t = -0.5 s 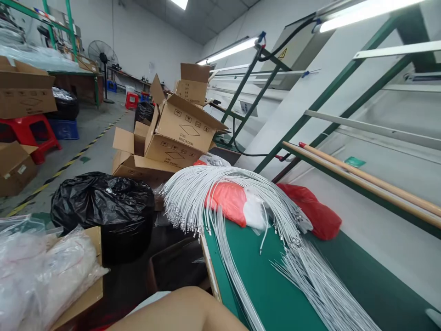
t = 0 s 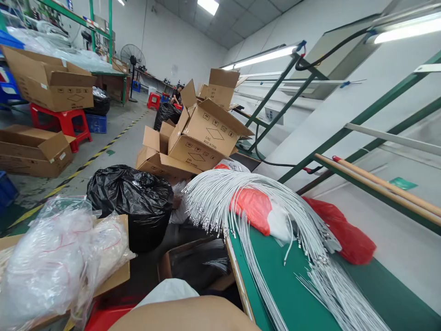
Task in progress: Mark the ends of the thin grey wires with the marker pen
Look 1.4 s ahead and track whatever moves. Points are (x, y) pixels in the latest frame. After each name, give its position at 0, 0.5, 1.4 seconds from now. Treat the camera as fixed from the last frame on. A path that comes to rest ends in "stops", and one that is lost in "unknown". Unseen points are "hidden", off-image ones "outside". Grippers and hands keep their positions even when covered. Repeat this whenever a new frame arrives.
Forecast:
small bundle of thin grey wires: hidden (283, 291) (319, 306)

